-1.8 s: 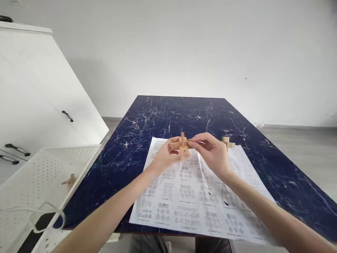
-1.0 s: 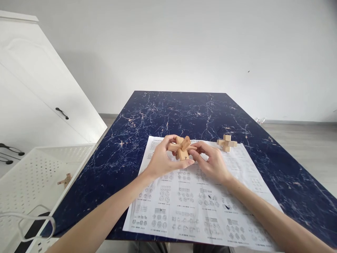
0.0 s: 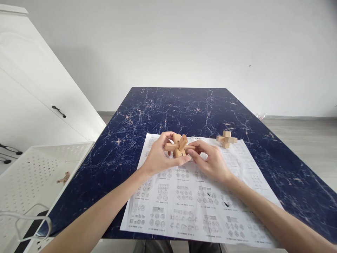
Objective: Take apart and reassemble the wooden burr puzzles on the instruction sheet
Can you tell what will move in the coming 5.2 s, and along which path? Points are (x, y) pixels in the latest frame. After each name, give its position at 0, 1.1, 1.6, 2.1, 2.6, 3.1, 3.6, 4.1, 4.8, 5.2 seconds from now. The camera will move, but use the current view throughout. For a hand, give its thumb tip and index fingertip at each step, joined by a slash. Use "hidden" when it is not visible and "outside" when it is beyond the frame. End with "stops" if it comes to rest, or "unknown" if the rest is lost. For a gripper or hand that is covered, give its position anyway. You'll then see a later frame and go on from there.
left hand: (190, 158)/(178, 140) (193, 167)/(183, 130) (191, 164)/(185, 138) (191, 153)/(185, 141) (190, 156)/(184, 141) (189, 151)/(182, 140) (183, 144)/(177, 138) (179, 139)/(177, 141) (183, 141)/(176, 144) (185, 144)/(177, 144)
right hand: (188, 150)/(187, 152) (192, 143)/(191, 150) (192, 143)/(190, 149) (192, 142)/(191, 149) (192, 143)/(191, 150) (203, 135)/(202, 143) (198, 134)/(197, 142) (193, 142)/(195, 146) (187, 155)/(183, 154) (191, 147)/(191, 153)

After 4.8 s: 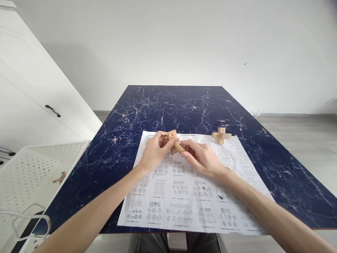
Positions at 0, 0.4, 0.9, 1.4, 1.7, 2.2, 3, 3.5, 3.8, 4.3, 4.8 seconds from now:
flat-slat wooden burr puzzle: (174, 141) (178, 144) (176, 146) (176, 145) (172, 142) (171, 140) (169, 139) (153, 128) (167, 135) (172, 140) (179, 151)
notched wooden slat: hidden hidden hidden hidden (183, 142) (183, 141) (182, 141) (187, 133) (188, 132) (186, 135) (184, 137)
left hand: (178, 138)/(172, 141) (180, 141)/(173, 141) (187, 149)/(184, 144) (187, 147)/(183, 145) (182, 143)/(178, 143) (179, 139)/(177, 142) (177, 137)/(174, 143) (161, 127)/(161, 134) (172, 136)/(168, 145) (175, 142)/(171, 146) (181, 151)/(174, 158)
right hand: (181, 151)/(178, 150) (186, 144)/(186, 149) (185, 145)/(183, 150) (184, 143)/(182, 148) (189, 140)/(187, 145) (189, 139)/(188, 145) (188, 139)/(187, 145) (195, 131)/(194, 139) (193, 131)/(193, 138) (191, 134)/(190, 139) (190, 137)/(187, 138)

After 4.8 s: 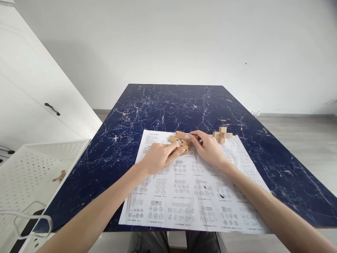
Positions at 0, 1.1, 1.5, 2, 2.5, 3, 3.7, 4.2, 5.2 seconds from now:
flat-slat wooden burr puzzle: (180, 150) (179, 160) (180, 162) (179, 161) (172, 153) (166, 147) (160, 140) stops
slotted wooden slat: (179, 142) (182, 151) (183, 152) hidden hidden hidden hidden hidden hidden
notched wooden slat: (185, 136) (182, 143) (187, 148) (189, 147) (176, 139) (170, 139) (161, 134) stops
left hand: (183, 150)/(175, 157) (181, 151)/(172, 155) (185, 154)/(180, 152) (190, 168)/(192, 151) (173, 146)/(181, 139) (172, 144)/(173, 138) (164, 139)/(165, 136) stops
right hand: (191, 136)/(188, 137) (187, 141)/(183, 142) (190, 140)/(183, 141) (191, 137)/(188, 137) (188, 139)/(187, 140) (188, 140)/(187, 141) (201, 132)/(197, 132) (213, 129)/(212, 123) (214, 132)/(211, 125)

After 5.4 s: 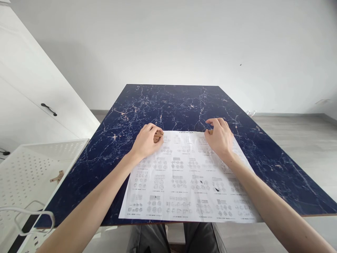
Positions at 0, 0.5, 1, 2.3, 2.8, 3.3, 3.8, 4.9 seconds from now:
flat-slat wooden burr puzzle: (157, 138) (157, 139) (143, 143) stops
notched wooden slat: (159, 133) (159, 133) (152, 131) stops
square-bar wooden burr puzzle: (212, 131) (203, 131) (186, 142) (178, 131) (176, 136) (179, 143) (176, 140) (174, 141)
left hand: (162, 138)/(163, 134) (162, 136)/(163, 132) (181, 146)/(182, 147) (180, 139)/(176, 126) (185, 153)/(182, 135) (189, 165)/(187, 140) (190, 159)/(184, 135) (193, 159)/(182, 138)
right hand: (210, 130)/(206, 123) (198, 131)/(196, 126) (182, 149)/(180, 138) (185, 139)/(181, 140) (179, 146)/(181, 154) (179, 159)/(179, 155) (181, 153)/(183, 152) (182, 154)/(183, 153)

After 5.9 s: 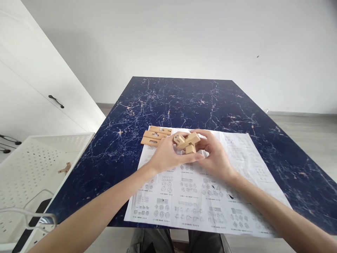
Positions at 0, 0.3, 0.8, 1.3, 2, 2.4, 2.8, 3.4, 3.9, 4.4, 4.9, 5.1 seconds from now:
square-bar wooden burr puzzle: (186, 143) (190, 138) (173, 128) (182, 132) (192, 133) (196, 135) (201, 130) (191, 134) (193, 134) (174, 123) (176, 136) (176, 139)
notched wooden block: hidden hidden (189, 150) (186, 152) (186, 152) (186, 152) (186, 152) (186, 152) (186, 152) (186, 152) (186, 152) (184, 144)
notched wooden block: hidden hidden hidden hidden hidden (191, 139) (192, 136) (192, 134) (191, 135) (186, 138) (181, 154) (180, 154)
left hand: (204, 158)/(195, 141) (192, 134)/(200, 139) (169, 115)/(182, 131) (189, 133)/(188, 133) (197, 140)/(197, 141) (194, 144)/(193, 131) (188, 141)/(191, 127) (189, 138)/(194, 122) (183, 140)/(200, 125) (174, 130)/(176, 125) (175, 135)/(177, 131) (176, 140)/(178, 134)
right hand: (188, 155)/(190, 136) (187, 150)/(186, 138) (189, 150)/(184, 145) (195, 141)/(191, 139) (198, 135)/(204, 148) (193, 144)/(210, 154) (191, 143)/(210, 157) (194, 138)/(204, 161) (194, 134)/(200, 162) (193, 136)/(187, 137) (192, 142)/(185, 139) (197, 141)/(184, 139)

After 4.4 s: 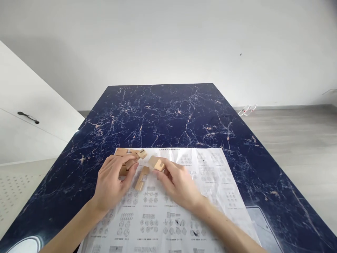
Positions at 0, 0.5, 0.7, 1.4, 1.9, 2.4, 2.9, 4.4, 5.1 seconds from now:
square-bar wooden burr puzzle: (136, 157) (139, 171) (139, 174) (143, 190) (143, 207) (104, 199) (106, 190) (90, 197) (90, 197)
notched wooden block: (142, 179) (142, 179) (142, 187) (145, 188) (124, 194) (105, 201) (108, 189) (102, 186) (102, 186)
notched wooden block: (157, 164) (153, 183) (153, 182) (153, 183) (153, 195) (116, 189) (119, 179) (111, 177) (111, 177)
left hand: (136, 164)/(137, 159) (139, 170)/(139, 165) (140, 175)/(142, 168) (160, 202)/(160, 168) (164, 215)/(158, 185) (122, 189)/(105, 178) (127, 181)/(106, 161) (181, 199)/(179, 166) (181, 200)/(179, 167)
right hand: (156, 171)/(153, 168) (161, 171)/(154, 168) (168, 169)/(154, 168) (164, 169)/(158, 171) (164, 169)/(159, 167) (164, 171)/(159, 171) (164, 171)/(159, 171) (168, 170)/(170, 178) (169, 171)/(171, 179)

